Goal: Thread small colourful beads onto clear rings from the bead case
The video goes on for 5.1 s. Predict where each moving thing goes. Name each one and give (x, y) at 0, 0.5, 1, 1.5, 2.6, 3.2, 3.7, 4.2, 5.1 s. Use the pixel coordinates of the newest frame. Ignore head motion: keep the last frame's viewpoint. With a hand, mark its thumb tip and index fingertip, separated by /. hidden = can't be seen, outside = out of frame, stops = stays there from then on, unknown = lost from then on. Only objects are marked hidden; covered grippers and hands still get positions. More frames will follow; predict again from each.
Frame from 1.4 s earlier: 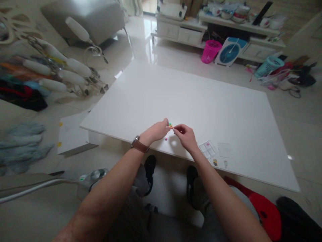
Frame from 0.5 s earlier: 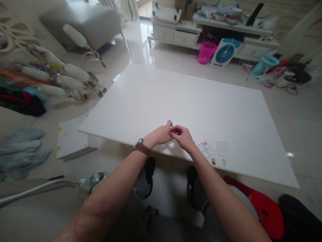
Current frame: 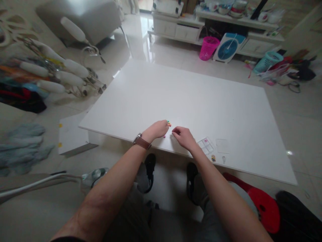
pink bead: (173, 133) (170, 136) (169, 138) (170, 138) (167, 137) stops
pink bead: hidden hidden hidden hidden hidden hidden (170, 127) (170, 136) (168, 137)
right hand: (173, 133)/(172, 134) (172, 136)/(170, 137) (173, 139)/(169, 141) (173, 138)/(169, 138) (170, 137)/(168, 136) (169, 129)/(168, 130) (170, 129)/(170, 129) (172, 137)/(169, 138) (170, 137)/(169, 139)

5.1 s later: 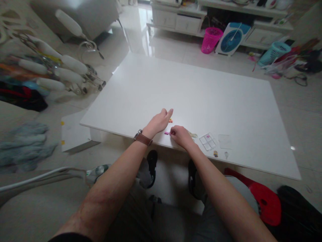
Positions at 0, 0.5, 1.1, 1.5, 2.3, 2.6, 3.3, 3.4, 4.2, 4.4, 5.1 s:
blue bead: hidden hidden (170, 122) (171, 123) (174, 128) (174, 129) (169, 131) stops
left hand: (172, 110)/(170, 117) (173, 110)/(170, 117) (171, 110)/(173, 119) (173, 117)/(176, 121) (166, 123)/(167, 120) (165, 122)/(167, 120) (170, 122)/(168, 118) (170, 122)/(168, 118) (166, 122)/(168, 116) (166, 123)/(169, 116) (169, 124)/(173, 119)
right hand: (172, 134)/(170, 136) (171, 134)/(170, 136) (174, 121)/(173, 123) (170, 125)/(169, 124) (175, 130)/(173, 131) (178, 130)/(175, 129) (172, 131)/(168, 131) (172, 131)/(167, 132) (171, 131)/(167, 132) (174, 125)/(170, 124) (171, 125)/(168, 124)

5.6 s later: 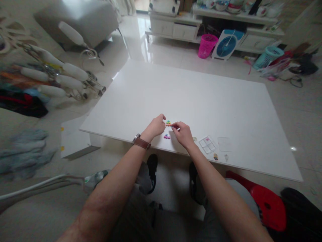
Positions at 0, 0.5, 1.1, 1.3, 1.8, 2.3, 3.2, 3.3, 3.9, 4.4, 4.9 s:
blue bead: (172, 126) (170, 134) stops
pinkish-purple bead: (207, 141) (207, 141) (207, 141) (207, 141) (207, 141) (207, 141) (207, 141) (208, 138) (202, 132) (178, 134) (177, 133)
right hand: (173, 128)/(170, 128) (172, 134)/(170, 134) (170, 135)/(169, 135) (171, 135)/(169, 136) (169, 135)/(169, 137) (166, 138)/(169, 135) (209, 138)/(209, 138) (208, 139)/(208, 139) (202, 133)/(202, 133) (179, 135)/(178, 136) (179, 133)/(178, 132)

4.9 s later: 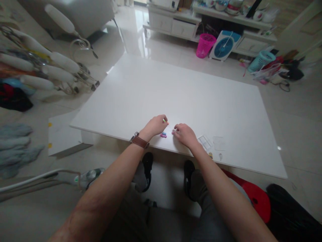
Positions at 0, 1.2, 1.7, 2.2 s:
pinkish-purple bead: (174, 131) (172, 133) (166, 132) (164, 132)
right hand: (175, 131)/(174, 130) (174, 132)/(172, 134) (168, 130)/(166, 132) (167, 131)/(164, 134)

